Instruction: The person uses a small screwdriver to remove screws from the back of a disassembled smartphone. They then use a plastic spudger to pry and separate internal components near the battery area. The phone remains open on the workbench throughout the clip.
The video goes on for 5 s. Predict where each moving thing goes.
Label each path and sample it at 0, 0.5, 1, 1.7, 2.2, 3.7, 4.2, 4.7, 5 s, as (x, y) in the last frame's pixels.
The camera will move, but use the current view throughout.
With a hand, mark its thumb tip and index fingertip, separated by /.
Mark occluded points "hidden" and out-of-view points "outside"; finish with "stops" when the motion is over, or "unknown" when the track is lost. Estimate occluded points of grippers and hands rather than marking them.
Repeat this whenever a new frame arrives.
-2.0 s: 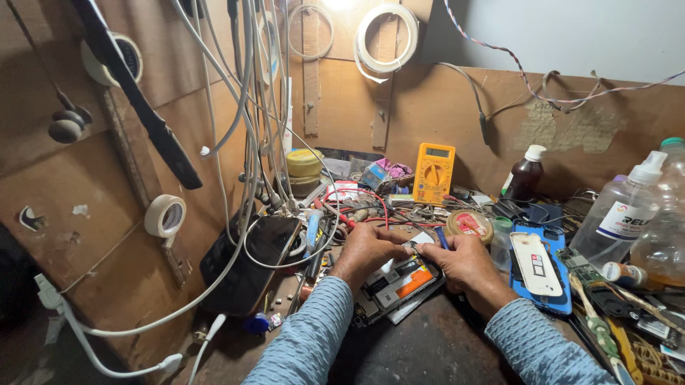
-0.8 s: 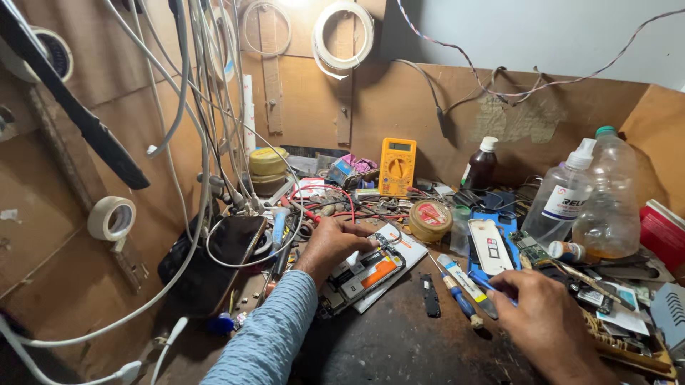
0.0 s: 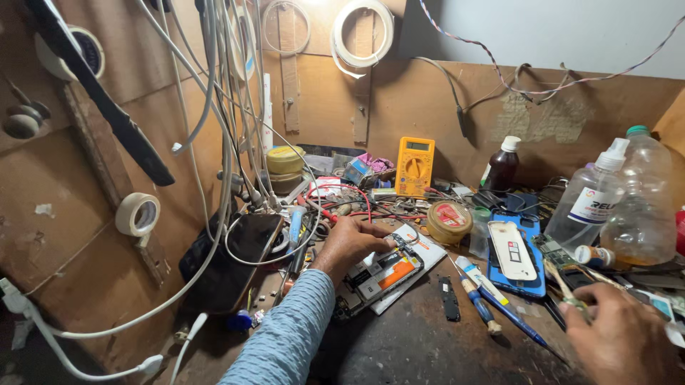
white and green toothbrush: (574, 304) (499, 275) (441, 256) (434, 245) (427, 249) (417, 247) (426, 251) (417, 216) (414, 216)
right hand: (566, 310)/(587, 305) (488, 274)/(487, 264) (437, 274)/(432, 245) (447, 267)/(437, 245) (432, 274)/(422, 246) (426, 271)/(420, 249) (440, 278)/(439, 260) (404, 236)/(408, 241) (403, 238)/(409, 244)

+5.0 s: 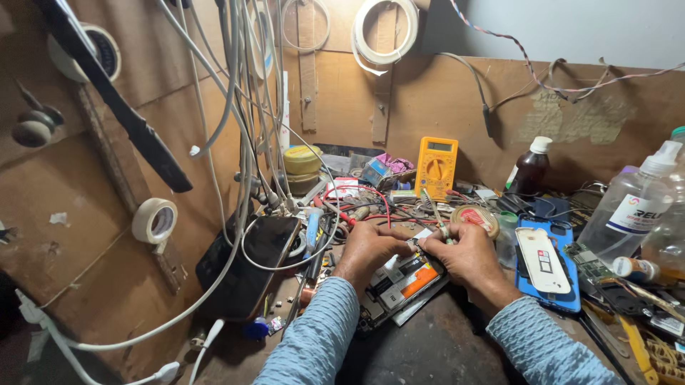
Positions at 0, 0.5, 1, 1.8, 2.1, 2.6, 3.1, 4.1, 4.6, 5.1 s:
white and green toothbrush: (441, 225) (441, 225) (465, 223) (455, 253) (449, 263) (456, 228) (441, 229) stops
right hand: (421, 241)/(427, 247) (421, 243)/(428, 246) (453, 234)/(460, 241) (457, 269)/(452, 246) (449, 277)/(439, 251) (439, 242)/(440, 255) (428, 242)/(424, 248) stops

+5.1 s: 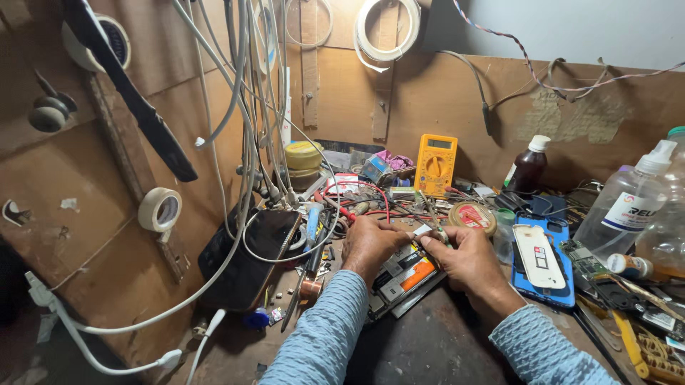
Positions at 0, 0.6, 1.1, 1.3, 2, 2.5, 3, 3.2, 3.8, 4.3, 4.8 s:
white and green toothbrush: (440, 227) (439, 226) (442, 251) (441, 254) (444, 254) (438, 257) (492, 261) (499, 265) (525, 302) stops
right hand: (424, 239)/(418, 244) (423, 237)/(418, 243) (451, 251)/(449, 244) (445, 257)/(442, 247) (446, 258)/(442, 243) (436, 260)/(436, 251) (485, 259)/(493, 256) (490, 266)/(503, 263) (445, 274)/(443, 245) (435, 272)/(428, 241) (434, 277)/(424, 240)

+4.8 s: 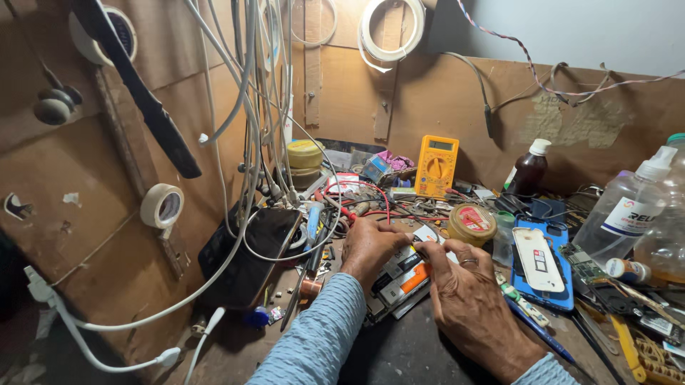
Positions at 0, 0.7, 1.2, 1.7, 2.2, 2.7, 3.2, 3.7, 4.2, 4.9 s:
left hand: (411, 237)/(404, 238) (408, 238)/(402, 236) (407, 235)/(405, 233) (406, 239)/(405, 238) (406, 239)/(404, 237) (406, 243)/(404, 242) (408, 243)/(404, 244) (412, 243)/(406, 241) (417, 249)/(410, 239) (419, 288)/(398, 251)
right hand: (433, 279)/(424, 241) (446, 265)/(445, 241) (436, 282)/(427, 243) (436, 288)/(425, 243) (452, 247)/(446, 230) (448, 258)/(444, 247) (425, 242)/(430, 241) (421, 246)/(425, 245) (419, 245)/(422, 245) (468, 289)/(482, 290)

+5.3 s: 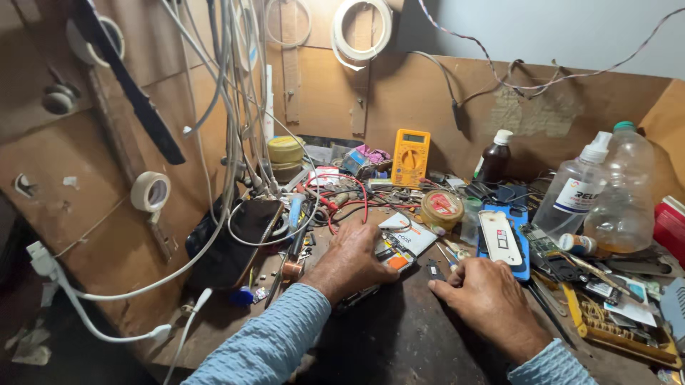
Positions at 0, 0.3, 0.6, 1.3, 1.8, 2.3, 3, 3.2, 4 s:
opened smartphone with orange battery label: (383, 266) (382, 266) (382, 265) (333, 273) (333, 273) (333, 273) (333, 273) (333, 273) (380, 261)
small black plastic phone cover piece: (435, 274) (433, 274) (436, 269) (427, 261) (425, 259) (424, 260) (433, 247) (431, 250) (402, 243)
small blue-handled brush: hidden hidden hidden (464, 280) (463, 280) (460, 287) (473, 305) (473, 305) hidden
left hand: (395, 276)/(373, 245) (397, 277)/(376, 243) (397, 261)/(389, 230) (409, 248)/(406, 249) (405, 249)/(403, 250) (409, 249)/(407, 251) (421, 238)/(419, 242) (424, 240)/(421, 247) (402, 275)/(371, 239)
right hand: (434, 288)/(460, 290) (436, 287)/(460, 290) (444, 279)/(462, 277) (442, 281)/(459, 261) (439, 282)/(446, 262) (442, 281)/(439, 263) (451, 264)/(446, 263) (444, 261)/(440, 260) (416, 253)/(424, 245)

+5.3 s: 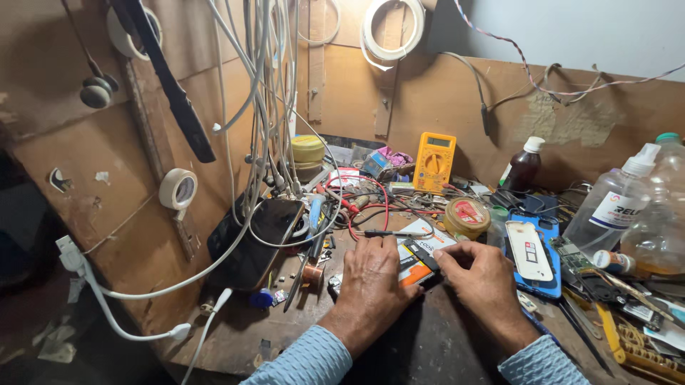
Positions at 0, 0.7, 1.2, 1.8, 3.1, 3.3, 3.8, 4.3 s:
opened smartphone with orange battery label: (405, 273) (408, 263) (399, 288) (400, 293) (397, 303) (398, 303) stops
small black plastic phone cover piece: (422, 255) (425, 226) (412, 237) (418, 242) (415, 248) stops
left hand: (418, 290)/(394, 250) (426, 266)/(385, 220) (400, 246)/(403, 231) (402, 229)/(405, 239) (405, 238)/(405, 245) (403, 241)/(402, 246) stops
right hand: (438, 254)/(446, 256) (429, 245)/(420, 246) (432, 247)/(424, 258) (436, 243)/(429, 252) (422, 249)/(420, 253) (421, 248)/(418, 252) (416, 245)/(413, 250) (423, 247)/(420, 257)

